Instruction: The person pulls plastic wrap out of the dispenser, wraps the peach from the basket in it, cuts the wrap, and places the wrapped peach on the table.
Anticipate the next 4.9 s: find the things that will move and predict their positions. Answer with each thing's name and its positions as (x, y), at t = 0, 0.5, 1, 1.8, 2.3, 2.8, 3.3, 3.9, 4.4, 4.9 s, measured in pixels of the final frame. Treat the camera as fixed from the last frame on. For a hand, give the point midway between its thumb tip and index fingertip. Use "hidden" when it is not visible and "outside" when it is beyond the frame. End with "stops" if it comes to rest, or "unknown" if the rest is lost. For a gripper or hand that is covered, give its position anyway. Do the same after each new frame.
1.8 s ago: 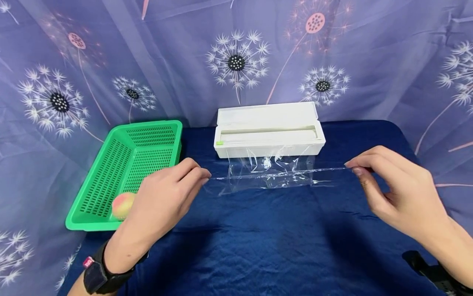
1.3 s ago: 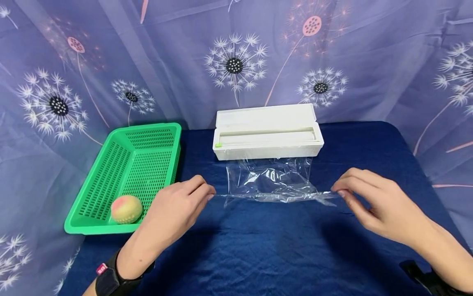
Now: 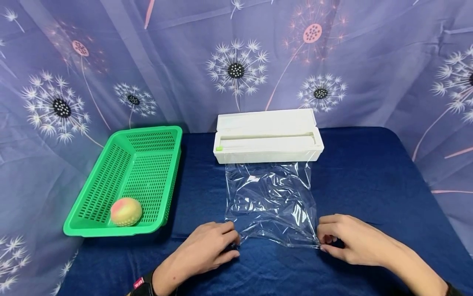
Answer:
left hand: (240, 249) (237, 250) (233, 252) (231, 252) (229, 249) (202, 224) (148, 198) (137, 199) (135, 203) (137, 204)

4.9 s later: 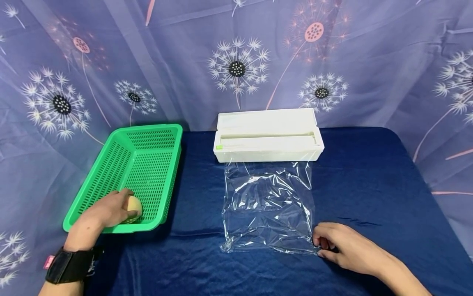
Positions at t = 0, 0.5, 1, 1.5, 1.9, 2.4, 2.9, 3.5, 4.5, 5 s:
clear plastic wrap sheet: (268, 207) (268, 207) (268, 207) (268, 207) (268, 207) (268, 207) (269, 207) (270, 204) (272, 198) (268, 199)
yellow-pink peach: (129, 208) (128, 206) (128, 196) (140, 191) (164, 197) (206, 212) (243, 223) (266, 221) (270, 219) (268, 216)
left hand: (137, 202) (136, 200) (135, 194) (148, 190) (173, 197) (215, 212) (253, 224) (275, 223) (279, 223) (265, 239)

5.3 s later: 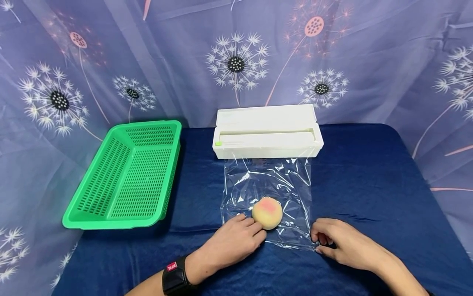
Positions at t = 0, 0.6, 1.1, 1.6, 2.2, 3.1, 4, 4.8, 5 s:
clear plastic wrap sheet: (268, 195) (267, 195) (267, 195) (267, 195) (268, 194) (269, 193) (267, 181) stops
left hand: (260, 236) (261, 238) (262, 237) (265, 229) (265, 224) (262, 225) (261, 221) stops
right hand: (317, 247) (317, 247) (317, 246) (317, 247) (317, 247) (317, 239) (266, 213) (269, 210) (270, 211)

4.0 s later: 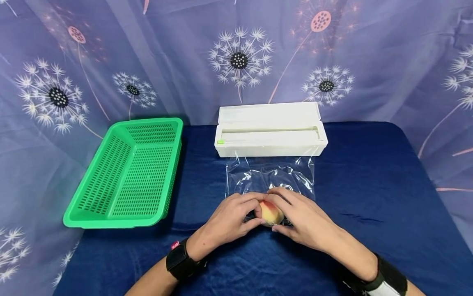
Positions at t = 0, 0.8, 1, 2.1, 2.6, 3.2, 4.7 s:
yellow-pink peach: (271, 210) (270, 211) (270, 211) (269, 207) (270, 206) (270, 204) (269, 201)
left hand: (264, 221) (264, 219) (264, 218) (264, 207) (270, 218) (270, 211) (269, 203)
right hand: (270, 214) (272, 210) (274, 211) (272, 204) (274, 199) (275, 196) (290, 178)

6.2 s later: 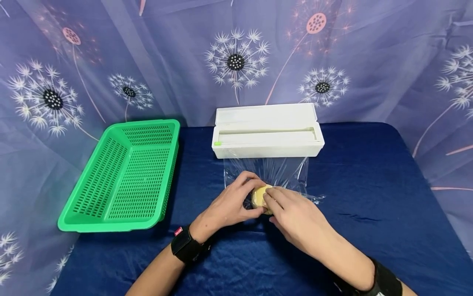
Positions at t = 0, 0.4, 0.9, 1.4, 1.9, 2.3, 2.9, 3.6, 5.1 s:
clear plastic wrap sheet: (269, 174) (269, 173) (268, 170) (268, 169) (269, 167) (270, 166) (269, 165) stops
yellow-pink peach: (264, 199) (264, 198) (263, 196) (264, 194) (266, 193) (268, 193) (269, 192) (268, 189) (266, 183)
left hand: (267, 197) (267, 195) (265, 194) (266, 194) (266, 195) (269, 196) (271, 193) (270, 191) (270, 182)
right hand: (270, 208) (269, 202) (267, 196) (268, 190) (270, 187) (272, 184) (271, 182) (270, 180) (276, 173)

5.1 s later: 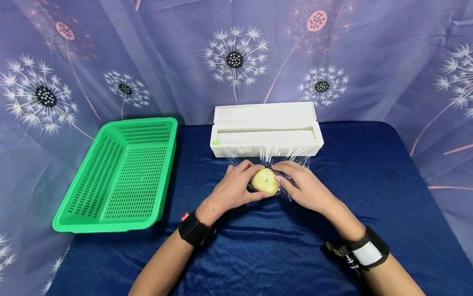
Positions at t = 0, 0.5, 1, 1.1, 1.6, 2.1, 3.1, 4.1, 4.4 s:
clear plastic wrap sheet: (268, 161) (263, 160) (263, 159) (263, 159) (265, 159) (270, 164) (278, 170) stops
yellow-pink peach: (265, 183) (266, 180) (265, 178) (265, 178) (265, 175) (266, 174) (264, 170) stops
left hand: (269, 182) (268, 178) (269, 177) (268, 176) (267, 173) (268, 179) (265, 172) stops
right hand: (276, 173) (266, 179) (269, 182) (268, 181) (269, 176) (270, 171) (269, 170) (272, 171) (273, 172)

